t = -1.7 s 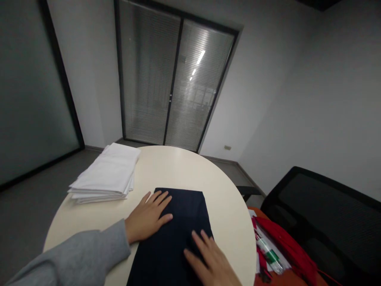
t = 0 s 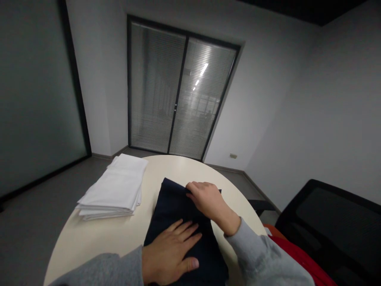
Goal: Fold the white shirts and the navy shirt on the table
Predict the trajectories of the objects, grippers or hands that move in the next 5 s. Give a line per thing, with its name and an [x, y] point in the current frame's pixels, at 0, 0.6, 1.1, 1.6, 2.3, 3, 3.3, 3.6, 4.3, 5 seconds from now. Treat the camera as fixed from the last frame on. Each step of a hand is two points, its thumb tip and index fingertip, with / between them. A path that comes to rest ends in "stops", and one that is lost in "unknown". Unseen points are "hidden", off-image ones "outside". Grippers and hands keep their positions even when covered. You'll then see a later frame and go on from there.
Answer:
navy shirt: [186, 226] [182, 244] [179, 249] [184, 254] [179, 252] [179, 252] [179, 252] [179, 252] [187, 259] [219, 195]
left hand: [197, 267]/[205, 235] [184, 261]/[195, 254] [166, 226]/[168, 228] [203, 257]/[205, 227] [178, 250]/[181, 221] [158, 220]/[157, 205] [161, 225]/[155, 201] [156, 223]/[163, 209] [180, 230]/[192, 212] [176, 224]/[185, 203]
right hand: [188, 196]/[188, 194] [217, 259]/[204, 246] [221, 275]/[211, 274] outside [177, 250]/[182, 223] [180, 260]/[180, 229] [180, 259]/[180, 229] [181, 258]/[180, 229] [184, 243]/[182, 220] [226, 187]/[227, 186]

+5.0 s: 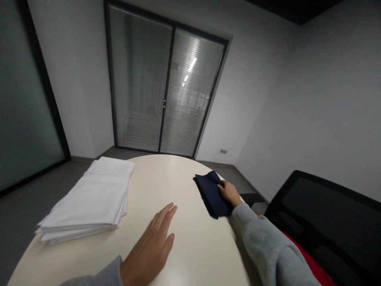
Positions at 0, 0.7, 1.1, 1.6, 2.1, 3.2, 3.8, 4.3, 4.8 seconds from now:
navy shirt: [213, 194] [216, 188] [219, 186] stops
white button-up shirt: [92, 195] [92, 195] [92, 195] [92, 195] [110, 183] [178, 218] [173, 212] [171, 209] [172, 206]
left hand: [168, 235]/[177, 209] [177, 255]/[185, 224] [129, 209]/[128, 185] [107, 209]/[112, 193] [121, 165]/[129, 165] [162, 216]/[174, 210] [179, 198]/[179, 188] [185, 257]/[188, 225] [176, 229]/[180, 218]
right hand: [219, 186]/[220, 184] [209, 178]/[213, 174] [204, 179]/[204, 173] [181, 209]/[176, 204] [181, 204]/[182, 187] unknown

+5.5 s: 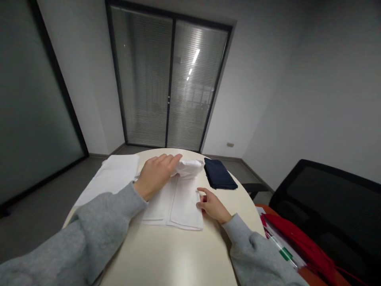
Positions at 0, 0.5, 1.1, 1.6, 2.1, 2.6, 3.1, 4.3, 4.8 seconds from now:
white button-up shirt: [177, 195] [186, 202] [183, 213] [181, 207] [181, 207] [179, 205] [177, 193] [176, 203] [181, 204]
left hand: [170, 165]/[180, 157] [183, 139]/[188, 138] [188, 187]/[190, 173] [186, 216]/[185, 197] [175, 212]/[183, 198] [165, 201]/[174, 204] [165, 203]/[171, 202] [174, 173]/[170, 167] [173, 174]/[170, 168]
right hand: [199, 206]/[196, 192] [227, 276]/[211, 257] [215, 229]/[208, 222] [176, 185]/[176, 180] [177, 186]/[176, 182] [179, 179]/[177, 179] [183, 157]/[182, 150] [173, 193]/[173, 187] [195, 190]/[193, 186]

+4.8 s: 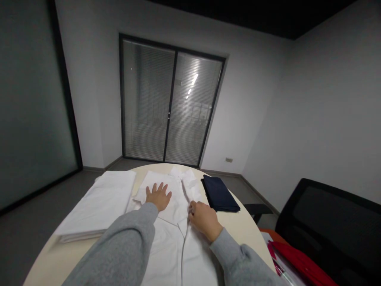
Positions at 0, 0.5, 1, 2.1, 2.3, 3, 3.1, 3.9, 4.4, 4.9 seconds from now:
white button-up shirt: [177, 230] [186, 234] [184, 235] [180, 238] [180, 238] [180, 238] [180, 238] [176, 240] [174, 245] [175, 243]
left hand: [170, 193]/[167, 186] [170, 193]/[167, 185] [169, 193]/[167, 186] [169, 193]/[167, 186] [169, 193]/[167, 186] [168, 193]/[167, 186] [168, 193]/[167, 186] [156, 181]/[157, 179] [139, 188]/[135, 177] [135, 190]/[132, 180]
right hand: [194, 213]/[191, 208] [236, 211]/[230, 202] [187, 224]/[190, 210] [182, 206]/[185, 211] [182, 206]/[186, 211] [183, 206]/[185, 210] [183, 205]/[185, 209] [201, 189]/[197, 193] [167, 230]/[165, 224] [133, 275]/[134, 255]

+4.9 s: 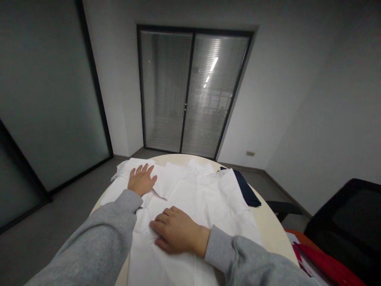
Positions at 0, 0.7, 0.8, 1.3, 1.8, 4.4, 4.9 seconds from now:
white button-up shirt: [190, 226] [196, 234] [196, 232] [194, 230] [192, 237] hidden [197, 227]
left hand: [155, 176]/[152, 167] [154, 177]/[152, 168] [154, 175]/[154, 168] outside outside [209, 199]/[209, 192] [198, 178]/[201, 177]
right hand: [155, 245]/[156, 230] [271, 165]/[272, 162] [259, 173]/[263, 162] [201, 208]/[201, 197] [201, 209]/[201, 199] unknown

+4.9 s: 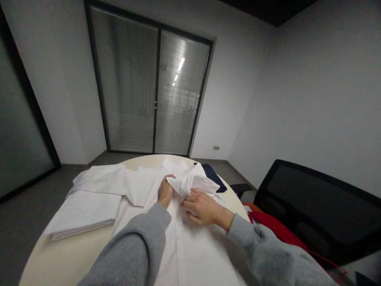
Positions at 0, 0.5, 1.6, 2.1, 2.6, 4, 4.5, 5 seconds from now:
white button-up shirt: [177, 222] [178, 224] [179, 219] [180, 220] [179, 220] [183, 208] [184, 214] [175, 213]
left hand: [175, 176]/[177, 174] [192, 186]/[188, 185] [189, 184]/[184, 180] [181, 203]/[171, 204] [174, 186]/[173, 189] [205, 168]/[201, 171] [199, 177]/[199, 165] [159, 262]/[173, 233]
right hand: [189, 215]/[184, 215] [192, 221]/[190, 218] [195, 205]/[192, 203] [196, 205]/[192, 202] [202, 201]/[199, 197] [217, 195]/[216, 190] [220, 196]/[217, 188] [193, 208]/[191, 196]

